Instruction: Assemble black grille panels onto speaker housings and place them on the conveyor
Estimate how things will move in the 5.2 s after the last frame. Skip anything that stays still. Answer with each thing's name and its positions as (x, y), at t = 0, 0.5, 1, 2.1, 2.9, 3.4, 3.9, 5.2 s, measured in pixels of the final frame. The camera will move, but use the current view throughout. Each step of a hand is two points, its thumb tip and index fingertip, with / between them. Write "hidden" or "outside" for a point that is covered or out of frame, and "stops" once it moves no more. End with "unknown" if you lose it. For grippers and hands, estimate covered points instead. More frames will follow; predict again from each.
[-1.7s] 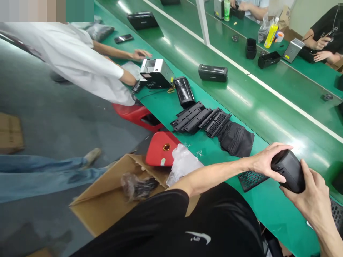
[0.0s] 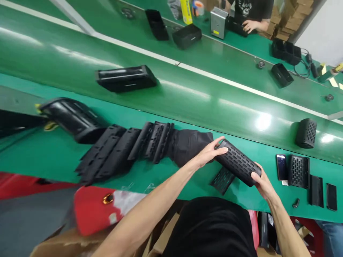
black speaker housing: (237, 163) (263, 117) hidden (259, 122) stops
black perforated grille panel: (238, 162) (265, 115) hidden hidden hidden hidden hidden hidden
black perforated grille panel: (223, 179) (223, 179) (234, 176) (226, 174) (237, 174) (235, 177) (239, 181) (239, 183)
black mesh cloth sheet: hidden hidden hidden (234, 167) (238, 172) (235, 175) (239, 180) (240, 182)
left hand: (226, 146)/(223, 135) (224, 158)/(224, 161) (226, 172)/(225, 171) (226, 162)/(225, 148) (230, 174)/(230, 171) (225, 168)/(223, 167) (227, 174)/(227, 164) (225, 174)/(228, 164)
right hand: (252, 172)/(252, 163) (265, 122)/(263, 126) (239, 164)/(239, 164) (242, 163)/(243, 169) (245, 169)/(247, 171) (245, 167)/(248, 166) (254, 179)/(258, 176) (255, 181)/(260, 177)

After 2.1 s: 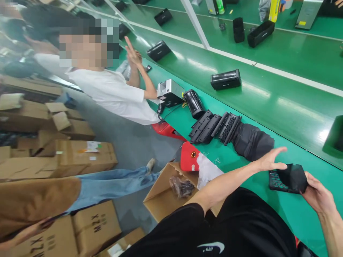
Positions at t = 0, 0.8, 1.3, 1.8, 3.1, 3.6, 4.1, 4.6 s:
black perforated grille panel: (282, 180) (290, 184) (288, 186) (299, 195) (300, 198) (300, 197) stops
black mesh cloth sheet: (293, 177) (290, 183) (287, 185) (298, 195) (300, 197) (299, 197) stops
left hand: (284, 167)/(285, 152) (282, 180)/(281, 176) (278, 172)/(275, 170) (289, 181)/(287, 170) (285, 179)/(287, 170) (285, 180)/(287, 170) (284, 178)/(286, 169) (281, 178)/(285, 168)
right hand: (306, 178)/(303, 184) (301, 184)/(302, 187) (303, 182)/(306, 183) (321, 205)/(323, 203) (325, 209)/(328, 206) (320, 211)/(326, 205) (319, 210)/(324, 205) (320, 208)/(324, 203)

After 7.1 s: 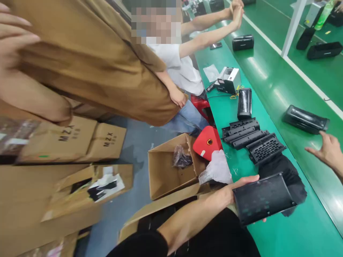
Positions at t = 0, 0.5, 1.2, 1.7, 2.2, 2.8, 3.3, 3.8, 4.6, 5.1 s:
black perforated grille panel: hidden hidden (299, 236) (319, 245) outside outside outside outside outside outside
black speaker housing: (306, 119) (315, 178) outside outside outside outside outside outside outside outside
black mesh cloth sheet: hidden hidden (317, 256) outside hidden hidden hidden hidden hidden hidden

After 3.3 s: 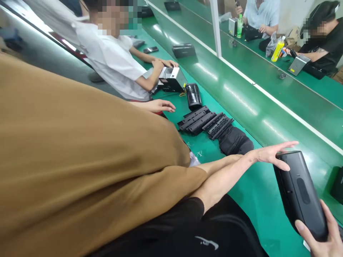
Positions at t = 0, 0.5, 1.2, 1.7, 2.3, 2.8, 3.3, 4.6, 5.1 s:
black perforated grille panel: (284, 193) (291, 199) (283, 206) (277, 210) (266, 208) (265, 194) (254, 188) hidden hidden
black speaker housing: (301, 196) (304, 194) (292, 198) (290, 203) (275, 199) (265, 195) (254, 189) hidden hidden
left hand: (291, 173)/(300, 149) (284, 168)/(287, 154) (289, 204)/(288, 168) (280, 196)/(283, 167) (274, 184)/(270, 169) (275, 178)/(269, 171) (269, 178)/(265, 170) unknown
right hand: (298, 217)/(322, 203) (319, 223)/outside (294, 215)/(314, 196) (306, 233)/(320, 215) (292, 212)/(294, 207) (280, 209)/(274, 209) (271, 210)/(272, 208) unknown

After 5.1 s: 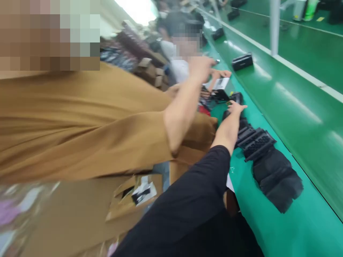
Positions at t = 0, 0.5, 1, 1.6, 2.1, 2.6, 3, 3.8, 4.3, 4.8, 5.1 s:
glossy black speaker housing: (236, 100) (274, 102) outside outside outside outside outside outside stops
black mesh cloth sheet: hidden hidden hidden hidden hidden hidden hidden (286, 184) (287, 190) (302, 223) outside

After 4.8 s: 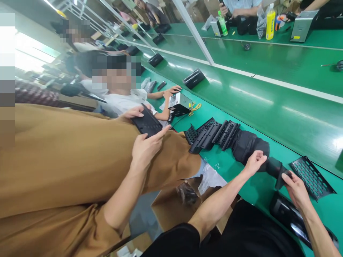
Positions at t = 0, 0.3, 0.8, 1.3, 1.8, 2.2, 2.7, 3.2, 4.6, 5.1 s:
glossy black speaker housing: (292, 219) (292, 219) (292, 219) (292, 219) (292, 219) (292, 219) (292, 219) (292, 219) (292, 219) (296, 208)
black perforated grille panel: (312, 178) (312, 178) (310, 177) (314, 185) (318, 204) (319, 206) (320, 204) (318, 204) (327, 190) (289, 172)
black mesh cloth sheet: (275, 170) (292, 185) (309, 176) (312, 186) (316, 203) (317, 205) (317, 203) (316, 204) (316, 183) (281, 167)
left hand: (268, 158)/(268, 158) (288, 171)/(285, 167) (304, 164)/(305, 151) (305, 165)/(298, 163) (302, 177)/(296, 174) (302, 182)/(293, 174) (301, 182)/(293, 173) (298, 184)/(293, 173) (299, 180)/(309, 177) (271, 162)/(288, 162)
right hand: (281, 173)/(280, 173) (306, 185)/(301, 185) (322, 186)/(328, 192) (334, 193)/(331, 194) (342, 218)/(339, 212) outside outside outside outside/(333, 208) (292, 224)/(295, 193)

